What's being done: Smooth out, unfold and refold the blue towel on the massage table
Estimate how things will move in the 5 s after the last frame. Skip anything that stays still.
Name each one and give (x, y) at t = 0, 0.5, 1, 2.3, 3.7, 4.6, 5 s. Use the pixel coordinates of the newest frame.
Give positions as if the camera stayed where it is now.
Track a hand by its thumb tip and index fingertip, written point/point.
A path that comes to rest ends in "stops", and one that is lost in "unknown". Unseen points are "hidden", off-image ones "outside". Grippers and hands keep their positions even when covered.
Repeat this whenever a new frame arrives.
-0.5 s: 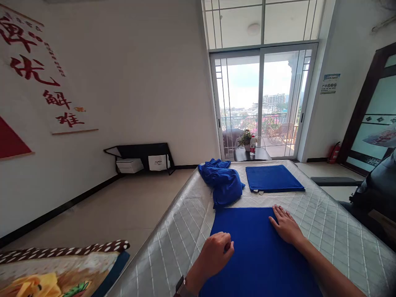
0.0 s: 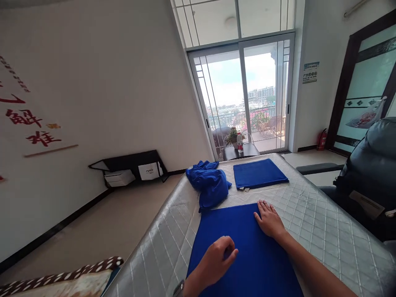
left hand: (235, 250)/(233, 254) (264, 210)/(263, 202) (235, 217)/(232, 207) (212, 218)/(206, 210) (215, 224)/(207, 214) stops
right hand: (255, 213)/(258, 202) (261, 216)/(257, 204) (256, 213)/(258, 202) (254, 223)/(259, 209) (256, 225)/(260, 211) (258, 236)/(263, 219) (259, 235)/(263, 219)

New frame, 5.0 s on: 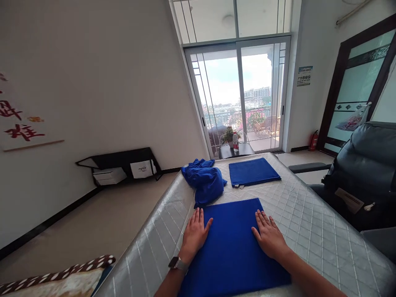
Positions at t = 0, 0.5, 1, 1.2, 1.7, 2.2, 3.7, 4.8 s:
left hand: (213, 220)/(204, 210) (265, 224)/(262, 210) (238, 230)/(233, 216) (211, 232)/(204, 220) (207, 233)/(199, 221) (207, 234)/(199, 221) (209, 254)/(203, 235) (212, 256)/(204, 236)
right hand: (252, 228)/(256, 214) (259, 233)/(253, 217) (253, 228)/(256, 214) (253, 228)/(256, 214) (251, 229)/(255, 214) (252, 242)/(255, 224) (255, 245)/(258, 226) (257, 267)/(259, 245)

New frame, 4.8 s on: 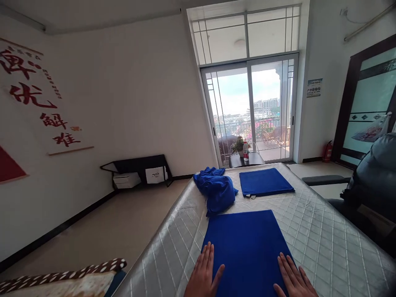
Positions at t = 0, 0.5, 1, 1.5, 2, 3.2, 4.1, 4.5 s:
left hand: (225, 268)/(217, 246) (288, 293)/(279, 255) (213, 286)/(203, 261) (212, 286)/(202, 263) (209, 281)/(200, 256) (203, 238)/(200, 229) (251, 248)/(249, 227) (268, 232)/(263, 218)
right hand: (274, 286)/(274, 261) (280, 289)/(274, 265) (275, 289)/(276, 262) (278, 276)/(276, 250) (270, 249)/(273, 232) (272, 248)/(274, 231) (263, 231)/(265, 219) (267, 234)/(264, 220)

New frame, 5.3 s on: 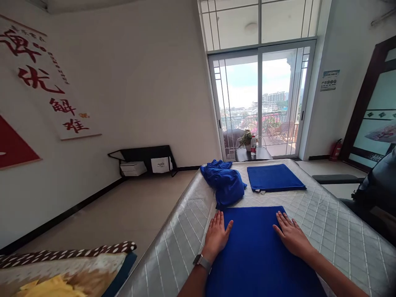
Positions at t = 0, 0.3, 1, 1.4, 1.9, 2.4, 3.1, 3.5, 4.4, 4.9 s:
left hand: (232, 223)/(222, 213) (232, 222)/(222, 212) (279, 227)/(272, 214) (277, 218)/(273, 207) (237, 215)/(229, 207) (237, 215)/(228, 207) (235, 216)/(228, 207) (237, 217)/(228, 208) (263, 220)/(256, 210) (237, 218)/(228, 209)
right hand: (274, 226)/(276, 214) (272, 217)/(275, 206) (275, 219)/(275, 207) (276, 220)/(275, 208) (273, 218)/(275, 207) unknown

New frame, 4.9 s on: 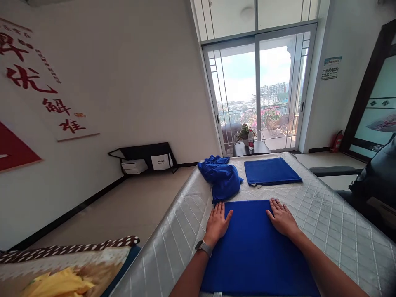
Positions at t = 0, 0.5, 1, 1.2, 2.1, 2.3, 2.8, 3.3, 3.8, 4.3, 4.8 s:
left hand: (232, 213)/(224, 203) (231, 213)/(223, 204) (231, 213)/(222, 203) (239, 215)/(230, 204) (232, 217)/(224, 207) (231, 217)/(222, 207) (231, 217)/(222, 207) (238, 217)/(229, 207) (272, 214)/(267, 203) (232, 212)/(223, 204) (231, 212)/(223, 204)

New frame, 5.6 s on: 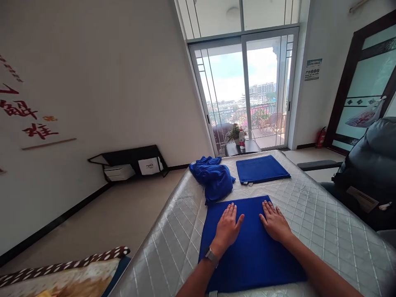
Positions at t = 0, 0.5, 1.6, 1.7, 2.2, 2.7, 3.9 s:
left hand: (242, 216)/(237, 205) (244, 216)/(237, 205) (221, 218)/(212, 209) (221, 218)/(212, 209) (274, 227)/(269, 212) (223, 230)/(214, 218) (272, 238)/(266, 219)
right hand: (260, 215)/(263, 203) (261, 215)/(263, 204) (263, 226)/(265, 212) (263, 226)/(265, 212) (268, 229)/(264, 214) (264, 226)/(266, 212) (270, 237)/(269, 221)

